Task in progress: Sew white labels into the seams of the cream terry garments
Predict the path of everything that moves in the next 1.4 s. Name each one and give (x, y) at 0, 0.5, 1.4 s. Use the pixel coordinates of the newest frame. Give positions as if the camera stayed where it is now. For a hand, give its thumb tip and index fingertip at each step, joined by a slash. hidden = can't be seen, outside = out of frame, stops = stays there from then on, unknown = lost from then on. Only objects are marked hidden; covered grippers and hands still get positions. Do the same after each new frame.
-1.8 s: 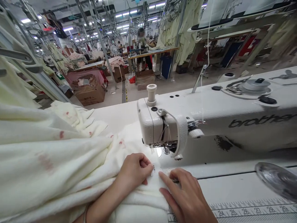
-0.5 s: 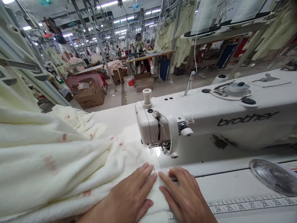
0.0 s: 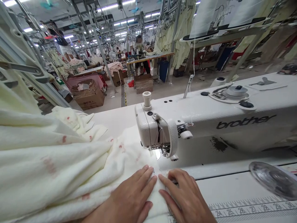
small white printed label: (154, 172) (150, 159) (149, 156)
left hand: (147, 200)/(157, 179) (142, 186)/(152, 167) (142, 178)/(151, 162)

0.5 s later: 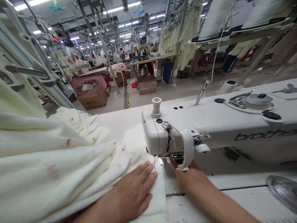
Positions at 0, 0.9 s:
left hand: (147, 195)/(158, 175) (147, 186)/(156, 169)

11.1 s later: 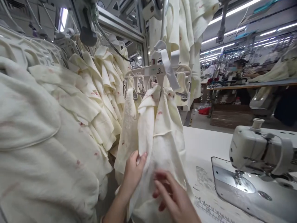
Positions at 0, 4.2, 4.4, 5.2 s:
cream terry garment with pink print: (155, 146) (165, 129) (165, 129) (169, 143)
left hand: (144, 153)/(140, 160) (245, 188)/(241, 189) (251, 179)/(242, 177) (233, 173)/(233, 177)
right hand: (159, 177)/(156, 176) (262, 177)/(262, 191) (259, 173)/(264, 191) (257, 210)/(256, 216)

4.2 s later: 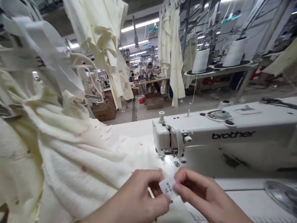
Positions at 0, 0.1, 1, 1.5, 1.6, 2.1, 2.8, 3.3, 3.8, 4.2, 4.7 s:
cream terry garment with pink print: (79, 164) (79, 164) (105, 168) (109, 168) (109, 168) (110, 167) (109, 167) (111, 166) (108, 163) stops
small white printed label: (169, 188) (169, 185) (168, 171) (170, 173) (170, 173) (170, 174) (171, 171) (170, 169) (165, 164) stops
left hand: (170, 203)/(168, 205) (171, 190)/(165, 186) (161, 166)/(162, 169) (167, 170)/(166, 173) (166, 171)/(166, 173) (166, 171)/(165, 173) (169, 192)/(175, 177) (166, 192)/(174, 179) (160, 184)/(169, 172) (159, 181)/(168, 169) (159, 180)/(167, 167)
right hand: (176, 182)/(179, 193) (174, 178)/(180, 192) (180, 194)/(181, 201) (181, 194)/(176, 177) (181, 194)/(176, 176) (182, 194)/(176, 177) (181, 193)/(176, 176) (184, 174)/(177, 169) (186, 178)/(172, 167) (182, 179)/(168, 168) (185, 180)/(168, 167)

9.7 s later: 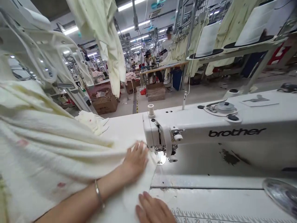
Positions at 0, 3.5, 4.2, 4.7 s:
cream terry garment with pink print: (70, 155) (81, 160) (81, 160) (73, 173)
left hand: (146, 161)/(148, 154) (95, 94)/(88, 92) (111, 106)/(110, 101) (64, 164)/(55, 180)

